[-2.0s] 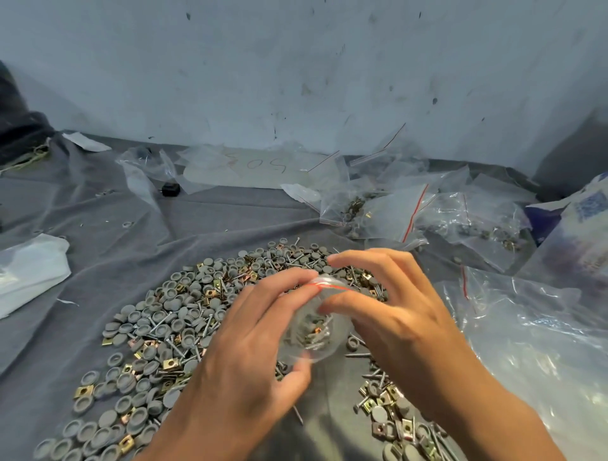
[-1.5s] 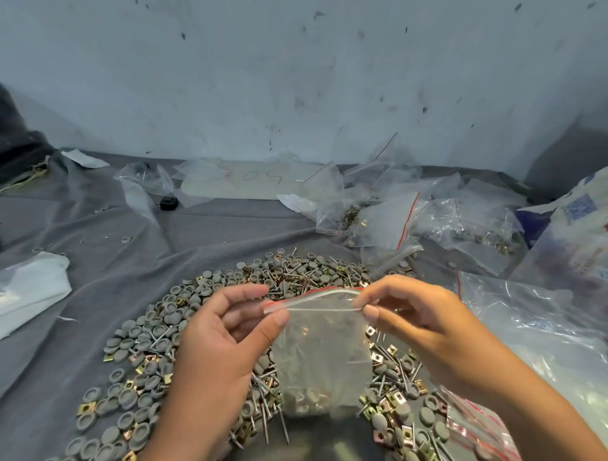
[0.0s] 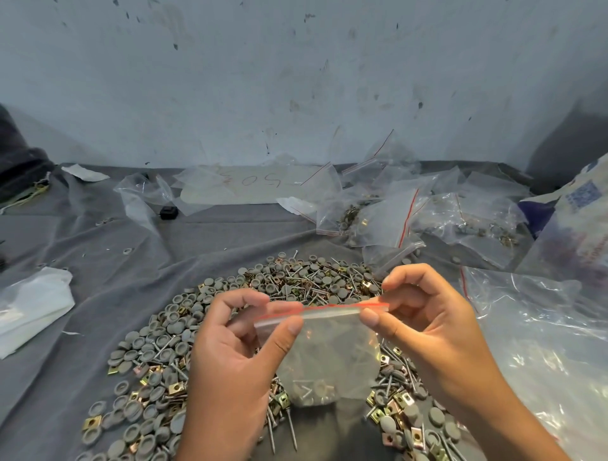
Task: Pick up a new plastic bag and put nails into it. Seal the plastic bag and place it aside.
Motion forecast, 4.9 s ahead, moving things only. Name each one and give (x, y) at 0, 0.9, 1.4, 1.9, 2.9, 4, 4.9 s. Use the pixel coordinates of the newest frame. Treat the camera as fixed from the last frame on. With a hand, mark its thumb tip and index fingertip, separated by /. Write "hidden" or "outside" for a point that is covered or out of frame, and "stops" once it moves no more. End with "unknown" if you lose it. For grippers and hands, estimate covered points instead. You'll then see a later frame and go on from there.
clear zip bag with red strip: (325, 354) (326, 354) (328, 350) (327, 351) (441, 211) hidden hidden
small clear zip bag: hidden hidden hidden hidden hidden (305, 340) (284, 329)
left hand: (304, 332)/(269, 299) (299, 321)/(291, 289) (283, 315)/(295, 288) (288, 321)/(299, 294) (252, 302)/(262, 280) (286, 321)/(286, 324) (316, 367)/(313, 352)
right hand: (369, 324)/(382, 292) (347, 316)/(360, 281) (370, 302)/(358, 278) (354, 313)/(357, 279) (439, 238)/(443, 235) (350, 314)/(324, 313) (302, 350)/(327, 340)

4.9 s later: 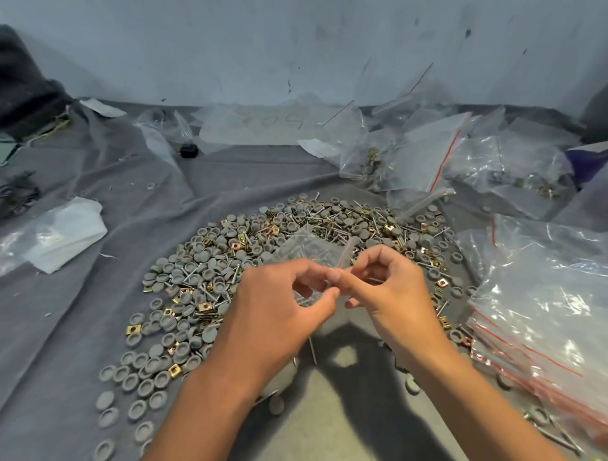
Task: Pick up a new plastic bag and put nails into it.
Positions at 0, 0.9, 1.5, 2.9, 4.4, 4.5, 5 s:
small clear zip bag: (309, 257) (318, 240) (292, 227) (313, 274) (281, 268) (285, 271) (287, 273)
small bunch of steel nails: hidden hidden (308, 318) (322, 279) hidden hidden hidden
steel nail: hidden hidden hidden hidden (317, 311) (315, 281) hidden
left hand: (339, 293)/(337, 279) (269, 254)/(281, 249) (275, 242)/(275, 225) (328, 300)/(321, 257) (296, 280)/(294, 241) (303, 288)/(299, 243) (306, 287)/(298, 241)
right hand: (327, 275)/(351, 270) (303, 321)/(318, 310) (307, 327)/(304, 306) (337, 280)/(336, 270) (327, 311)/(317, 306) (328, 285)/(320, 276) (314, 302)/(316, 286)

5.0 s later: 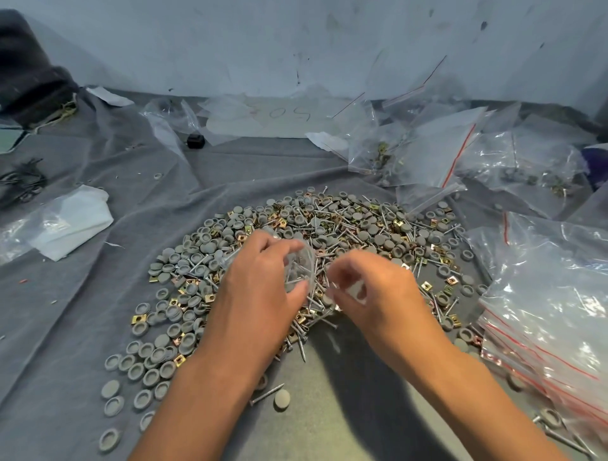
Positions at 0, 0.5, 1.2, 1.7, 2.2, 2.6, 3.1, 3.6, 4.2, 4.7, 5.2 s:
small clear zip bag: (295, 265) (293, 263) (300, 265) (287, 247) (289, 252) (299, 264) (300, 266) (300, 263) (294, 256) (299, 267) (291, 256)
brass square clip: hidden hidden hidden hidden (301, 317) (315, 258) hidden hidden hidden hidden hidden
brass square clip: hidden hidden hidden hidden hidden hidden hidden hidden (310, 318) (317, 259) hidden
left hand: (314, 280)/(308, 234) (311, 277)/(303, 229) (320, 279)/(311, 230) (303, 257)/(292, 214) (303, 263)/(297, 220) (319, 280)/(315, 230) (314, 282)/(316, 233) (311, 276)/(313, 227) (309, 269)/(305, 223) (318, 280)/(313, 230) (306, 268)/(301, 221)
right hand: (322, 296)/(325, 279) (340, 301)/(339, 302) (335, 273)/(335, 263) (340, 309)/(336, 305) (297, 318)/(289, 304) (321, 260)/(319, 255) (318, 270)/(318, 244) (323, 276)/(338, 302) (307, 322)/(299, 305) (320, 272)/(319, 251) (308, 324)/(298, 310)

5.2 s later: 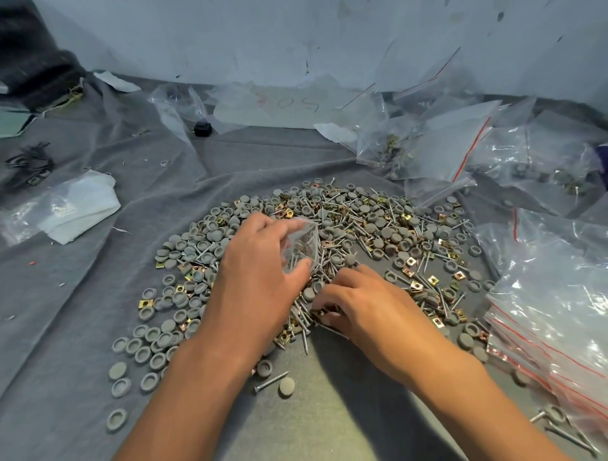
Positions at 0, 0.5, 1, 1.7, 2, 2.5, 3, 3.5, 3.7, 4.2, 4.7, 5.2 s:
small clear zip bag: (299, 245) (299, 244) (303, 250) (308, 255) (307, 251) (301, 245) (299, 244) (306, 253) (306, 252) (305, 253) (305, 252) (302, 248)
left hand: (314, 258)/(310, 210) (313, 257)/(307, 211) (318, 262)/(314, 213) (324, 265)/(323, 218) (318, 260)/(315, 215) (312, 257)/(311, 211) (309, 254)/(308, 210) (323, 265)/(320, 217) (321, 266)/(317, 217) (319, 266)/(316, 218) (320, 271)/(315, 220) (318, 266)/(315, 215)
right hand: (314, 314)/(304, 300) (318, 306)/(310, 308) (333, 272)/(336, 281) (321, 260)/(326, 252) (315, 299)/(320, 287) (313, 316)/(296, 323) (288, 322)/(293, 305) (324, 255)/(327, 248) (333, 249)/(320, 236) (327, 254)/(321, 240) (339, 257)/(343, 247) (343, 277)/(329, 262)

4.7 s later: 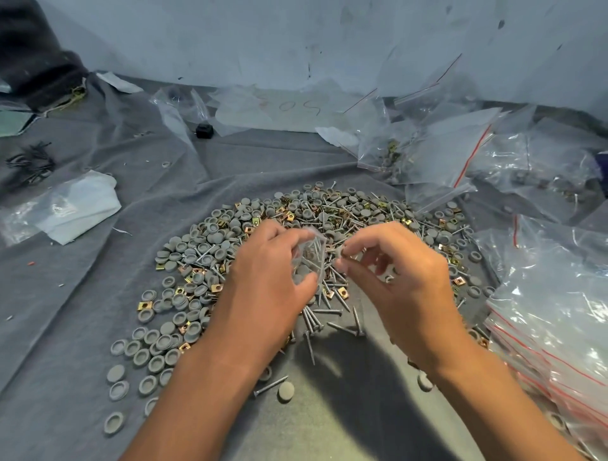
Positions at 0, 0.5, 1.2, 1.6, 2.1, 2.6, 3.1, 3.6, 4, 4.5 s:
small clear zip bag: (307, 256) (304, 252) (307, 260) (308, 262) (310, 257) (303, 250) (300, 248) (303, 254) (305, 256) (273, 224)
left hand: (321, 275)/(317, 224) (319, 270)/(317, 219) (321, 275)/(322, 224) (325, 276)/(325, 224) (326, 268)/(324, 221) (318, 265)/(317, 215) (313, 261)/(311, 216) (321, 272)/(317, 220) (323, 276)/(322, 222) (275, 220)/(279, 193)
right hand: (341, 262)/(344, 251) (344, 281)/(329, 266) (316, 267)/(327, 244) (318, 272)/(326, 246) (363, 239)/(365, 226) (309, 297)/(309, 282) (307, 295)/(308, 285) (346, 242)/(341, 234) (315, 263)/(322, 246) (280, 391)/(277, 374)

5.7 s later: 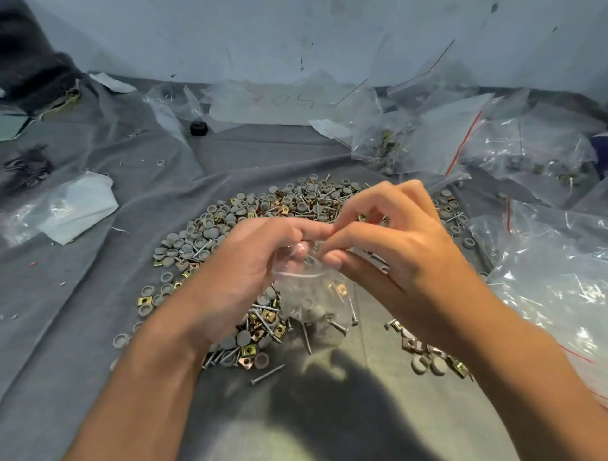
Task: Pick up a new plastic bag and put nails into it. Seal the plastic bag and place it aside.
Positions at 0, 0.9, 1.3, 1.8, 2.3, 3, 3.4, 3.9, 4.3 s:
small clear zip bag: (312, 290) (329, 284) (328, 281) (329, 285) (341, 290) (339, 288) (347, 273) (393, 133) (393, 133)
left hand: (296, 233)/(335, 233) (316, 239)/(306, 214) (318, 231)/(310, 219) (340, 247)/(320, 208) (334, 266)/(309, 229) (340, 265)/(308, 226) (317, 232)/(306, 201) (293, 210)/(290, 193) (320, 243)/(309, 217)
right hand: (326, 252)/(325, 249) (369, 236)/(373, 225) (359, 234)/(355, 238) (349, 240)/(347, 243) (343, 248)/(360, 219) (356, 247)/(352, 215) (363, 233)/(357, 210) (482, 154)/(487, 147) (559, 312)/(561, 308)

